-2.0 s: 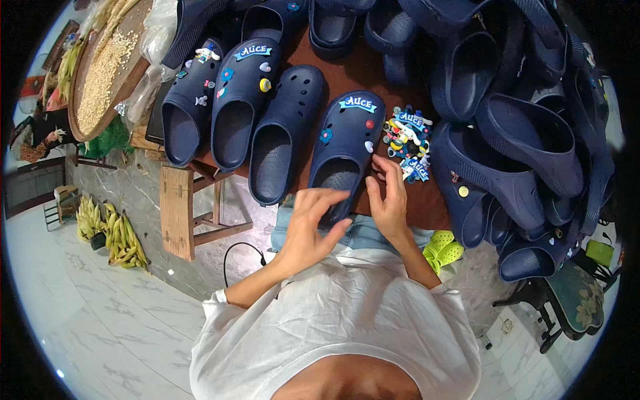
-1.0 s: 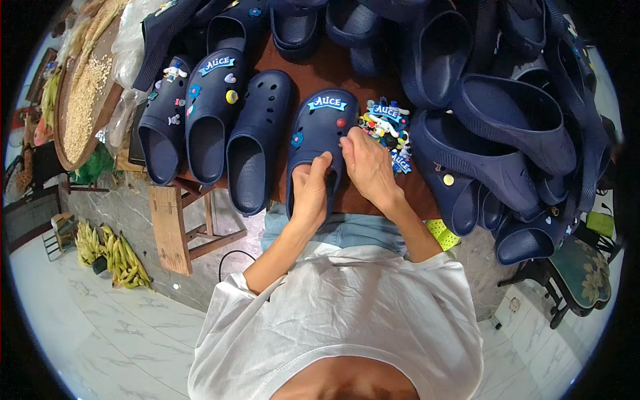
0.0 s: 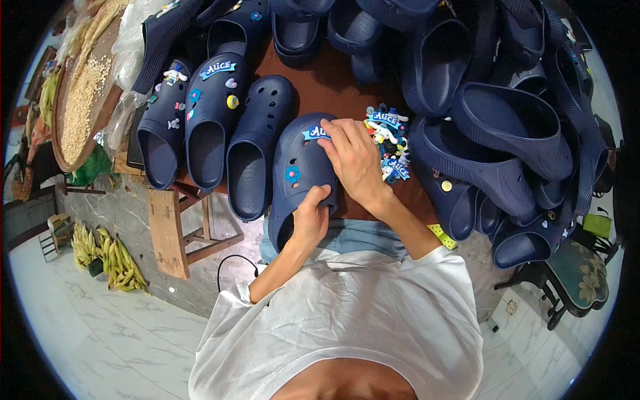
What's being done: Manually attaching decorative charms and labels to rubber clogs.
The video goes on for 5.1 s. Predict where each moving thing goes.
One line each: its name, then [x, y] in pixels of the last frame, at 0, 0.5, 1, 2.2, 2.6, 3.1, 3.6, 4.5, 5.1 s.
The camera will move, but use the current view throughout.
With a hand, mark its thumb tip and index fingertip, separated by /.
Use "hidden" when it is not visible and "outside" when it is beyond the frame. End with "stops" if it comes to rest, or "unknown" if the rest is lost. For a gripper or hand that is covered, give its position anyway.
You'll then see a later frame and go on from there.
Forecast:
blue Alice label charm: [318, 132] [330, 137] [377, 125] [378, 136] [378, 136] hidden hidden hidden hidden
small round red charm: [341, 137] [340, 145] [338, 154] [340, 155] hidden hidden hidden hidden hidden
blue flower charm: [292, 174] [298, 177] [295, 167] [291, 181] [289, 180] [296, 167] [315, 168] [312, 175] [345, 133]
left hand: [325, 185]/[321, 182] [331, 190]/[321, 179] [328, 181]/[317, 168] [310, 188]/[315, 179] [309, 187]/[313, 175] [317, 176]/[314, 165] [340, 180]/[330, 162] [316, 191]/[317, 177] [320, 186]/[314, 169]
right hand: [322, 143]/[325, 122] [321, 140]/[337, 131] [369, 129]/[380, 124] [336, 156]/[343, 162] [339, 155]/[343, 159] [387, 137]/[387, 127] [334, 168]/[327, 156] [319, 183]/[312, 165] [347, 137]/[348, 128]

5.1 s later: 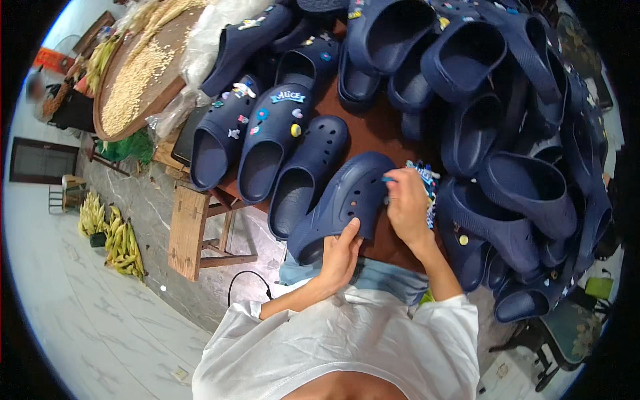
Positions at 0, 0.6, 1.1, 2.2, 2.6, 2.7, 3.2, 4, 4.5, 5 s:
navy rubber clog: [341, 205] [338, 201] [310, 164] [288, 109] [288, 77] [297, 72] [295, 78] stops
navy clog with white bunny charm: [245, 45] [245, 45] [245, 45] [245, 45] [245, 45] [245, 45] [254, 37] [211, 51] [359, 203] [351, 212]
left hand: [355, 222]/[351, 206] [360, 218]/[358, 201] [320, 173]/[333, 157] [305, 126]/[296, 91] [303, 74]/[297, 48] [310, 74]/[305, 49] [236, 62]/[220, 48] [200, 85]/[182, 76] [313, 244]/[302, 216] [319, 239]/[327, 231]
right hand: [388, 183]/[391, 176] [406, 199]/[407, 180] [344, 205]/[357, 163] [334, 163]/[342, 125] [383, 203]/[384, 187] [387, 212]/[388, 197] [404, 222]/[406, 212] [408, 227]/[409, 216] [397, 219]/[399, 200] [425, 228]/[422, 211]

